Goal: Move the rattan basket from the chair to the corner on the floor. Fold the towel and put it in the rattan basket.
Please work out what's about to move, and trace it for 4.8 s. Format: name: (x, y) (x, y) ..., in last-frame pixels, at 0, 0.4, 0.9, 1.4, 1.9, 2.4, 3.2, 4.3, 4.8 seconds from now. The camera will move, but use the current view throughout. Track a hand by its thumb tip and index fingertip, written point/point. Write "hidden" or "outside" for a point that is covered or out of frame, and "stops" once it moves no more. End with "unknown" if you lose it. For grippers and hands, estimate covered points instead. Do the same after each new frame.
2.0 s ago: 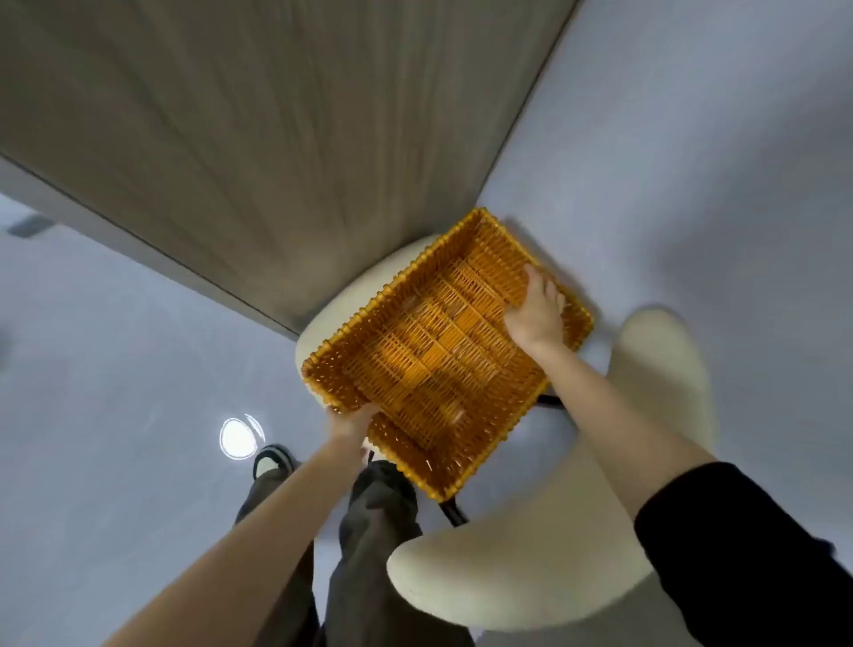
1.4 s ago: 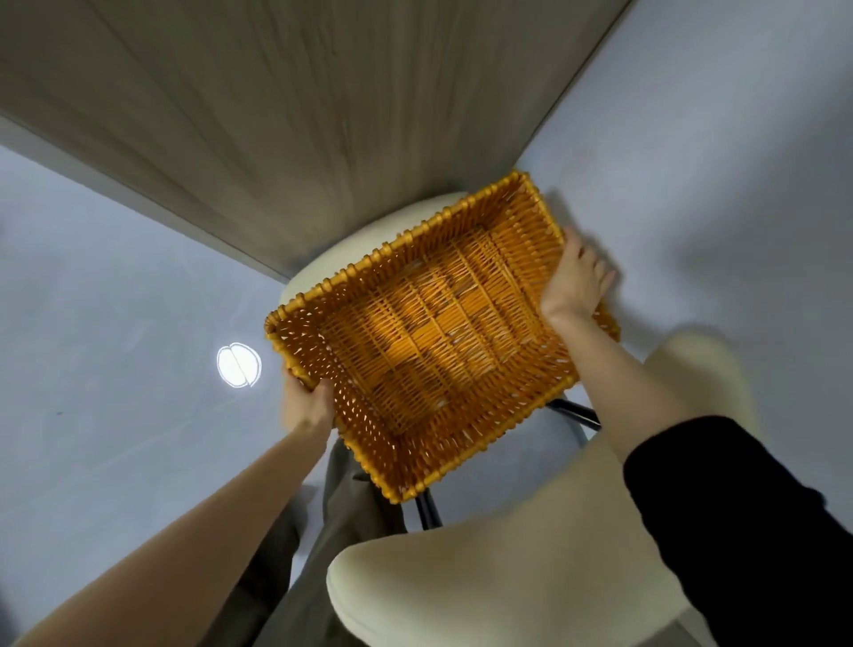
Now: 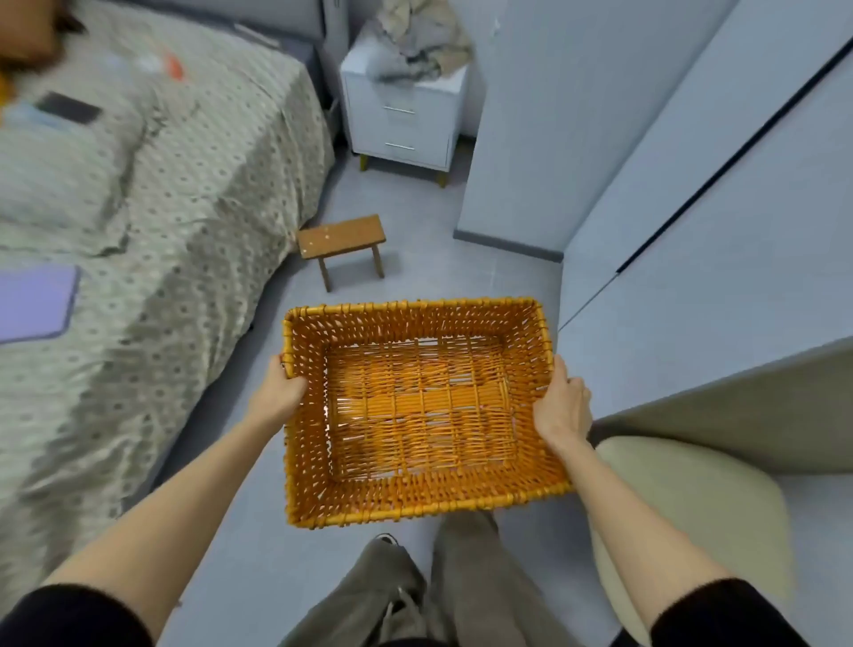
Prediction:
orange rattan basket: (424, 410) (423, 326) (466, 242) (484, 248) (481, 283) (487, 293) (489, 284) stops
left hand: (308, 377)/(295, 365) (324, 265)/(318, 255) (397, 138)/(386, 138) (438, 148)/(430, 148) (445, 209)/(440, 205) (452, 235)/(449, 232) (460, 226)/(454, 218) (442, 77)/(434, 70) (356, 16)/(353, 10)
right hand: (546, 381)/(552, 357) (533, 268)/(538, 247) (564, 175)/(580, 151) (573, 184)/(589, 162) (551, 238)/(565, 223) (538, 260)/(554, 249) (521, 254)/(533, 242) (480, 76)/(470, 63) (410, 36)/(404, 25)

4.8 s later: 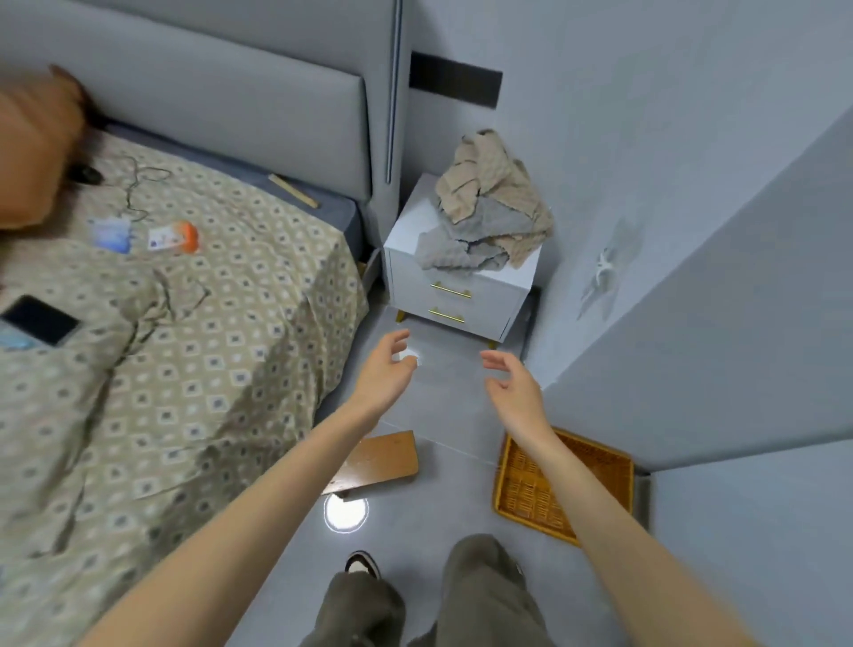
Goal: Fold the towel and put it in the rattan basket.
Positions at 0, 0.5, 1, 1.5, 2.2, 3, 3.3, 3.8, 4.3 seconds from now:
beige textured towel: (490, 167) (490, 167) (490, 167) (490, 167) (490, 167) (490, 167) (490, 160) (483, 181) (490, 239)
left hand: (409, 354)/(406, 327) (395, 258)/(395, 241) (435, 175)/(427, 166) (466, 160)/(462, 151) (467, 149)/(470, 140) (469, 185)/(478, 169) (465, 186)/(471, 170) (455, 191)/(462, 162) (457, 266)/(471, 239)
right hand: (491, 378)/(483, 352) (465, 269)/(460, 250) (485, 189)/(478, 176) (516, 184)/(511, 173) (500, 163)/(501, 153) (489, 177)/(502, 169) (486, 179)/(499, 174) (492, 193)/(500, 181) (503, 253)/(506, 243)

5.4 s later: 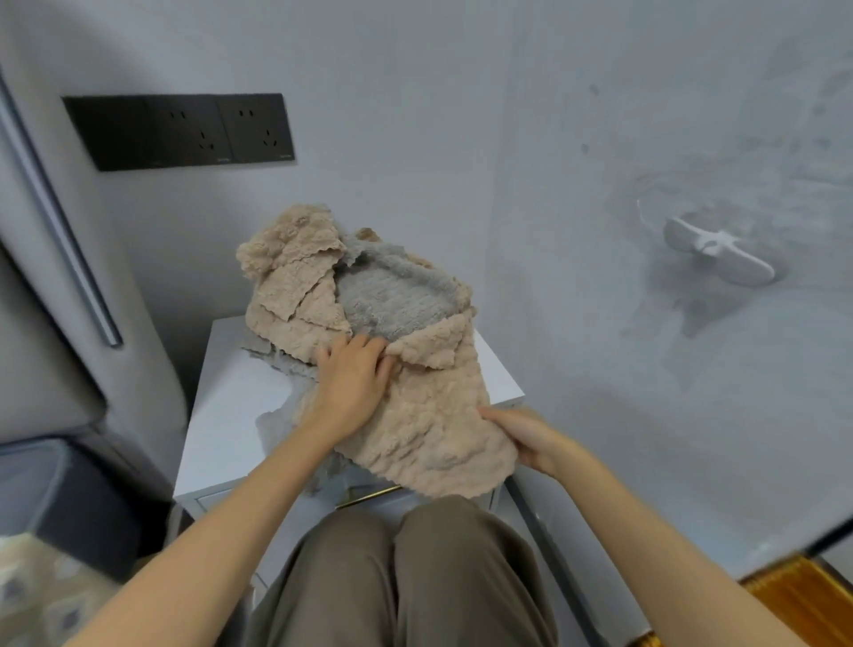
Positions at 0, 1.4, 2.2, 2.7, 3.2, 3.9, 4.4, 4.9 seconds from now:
beige textured towel: (426, 414) (404, 386) (439, 367) (420, 389) (435, 356) (437, 381) (444, 385) (443, 388)
pile of grey and beige towels: (349, 300) (262, 333) stops
left hand: (392, 348)/(385, 354) (355, 317)/(354, 325) (348, 319)/(363, 340) (343, 365)/(337, 340) (326, 326)/(330, 345) (405, 389)/(397, 363) (365, 386)/(371, 381) (364, 415)/(372, 409)
right hand: (476, 407)/(471, 419) (449, 337)/(437, 326) (533, 325)/(551, 301) (496, 364)/(493, 326) (540, 308)/(535, 325) (521, 352)/(527, 366) (530, 350)/(539, 365) (536, 401)/(544, 400)

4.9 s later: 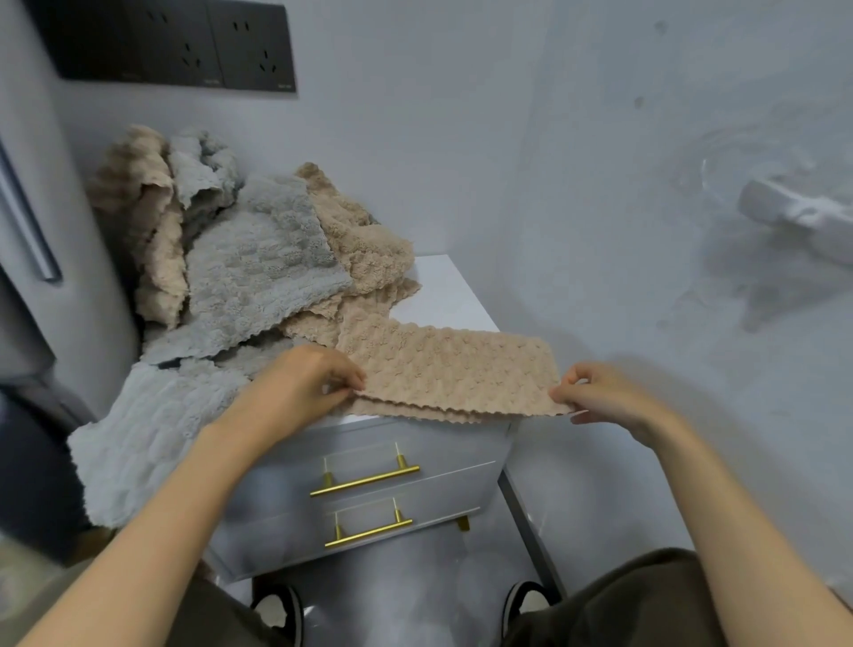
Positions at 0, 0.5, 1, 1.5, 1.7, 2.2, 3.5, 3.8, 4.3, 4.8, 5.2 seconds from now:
beige textured towel: (446, 371) (446, 375) (454, 371) (435, 365) (428, 361) (428, 359) (459, 347) (461, 348) (460, 348) stops
left hand: (353, 394)/(363, 388) (385, 378)/(375, 387) (406, 340)/(409, 317) (396, 365)/(365, 366) (394, 373)/(375, 346) (380, 435)/(398, 368) (422, 397)/(424, 396) (418, 372)/(401, 404) (420, 366)/(401, 393) (423, 389)/(436, 377) (419, 379)/(423, 374)
right hand: (552, 395)/(562, 394) (545, 385)/(555, 370) (545, 346)/(549, 346) (505, 300)/(509, 283) (472, 297)/(456, 264) (475, 418)/(435, 366) (518, 398)/(492, 382) (510, 384)/(508, 406) (506, 392)/(520, 400) (502, 425)/(479, 385) (501, 377)/(489, 368)

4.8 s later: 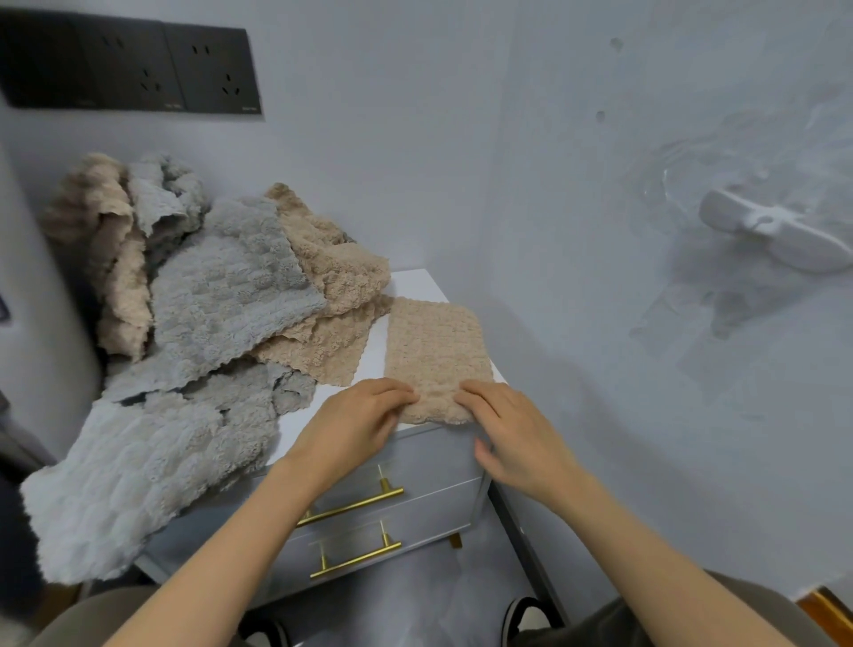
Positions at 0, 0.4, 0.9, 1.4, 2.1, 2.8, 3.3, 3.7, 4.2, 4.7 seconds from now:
left hand: (402, 410)/(415, 396) (398, 400)/(402, 394) (409, 409)/(402, 387) (404, 372)/(386, 385) (402, 399)/(418, 371) (387, 377)/(365, 397) (399, 378)/(409, 371) (402, 412)/(414, 384) (389, 384)/(403, 361) (385, 362)/(381, 369)
right hand: (484, 442)/(460, 402) (481, 393)/(469, 384) (480, 394)/(477, 388) (482, 390)/(487, 390) (479, 415)/(458, 385) (473, 375)/(483, 375) (459, 383)/(437, 368) (460, 411)/(446, 380) (483, 386)/(460, 365) (471, 372)/(477, 369)

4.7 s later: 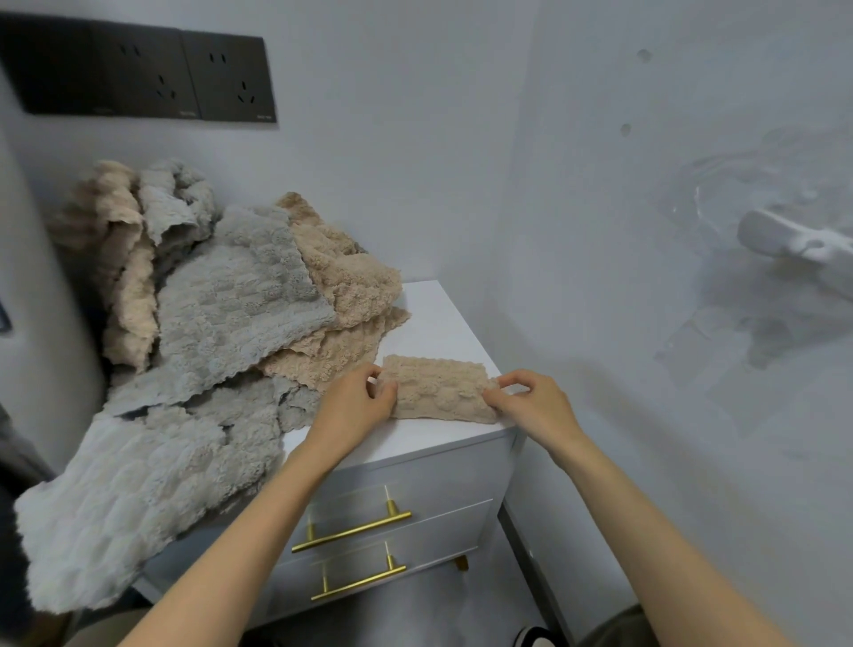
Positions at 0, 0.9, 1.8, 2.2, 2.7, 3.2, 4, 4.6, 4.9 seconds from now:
beige textured towel: (437, 390) (432, 384) (439, 393) (433, 397) (540, 429) outside outside outside outside
left hand: (394, 378)/(390, 386) (406, 403)/(418, 367) (402, 370)/(382, 394) (405, 400)/(373, 406) (486, 440)/(475, 459) outside outside outside outside
right hand: (483, 391)/(489, 388) (470, 407)/(452, 367) (471, 383)/(488, 393) (470, 376)/(473, 386) (609, 391)/(601, 383) outside outside outside outside

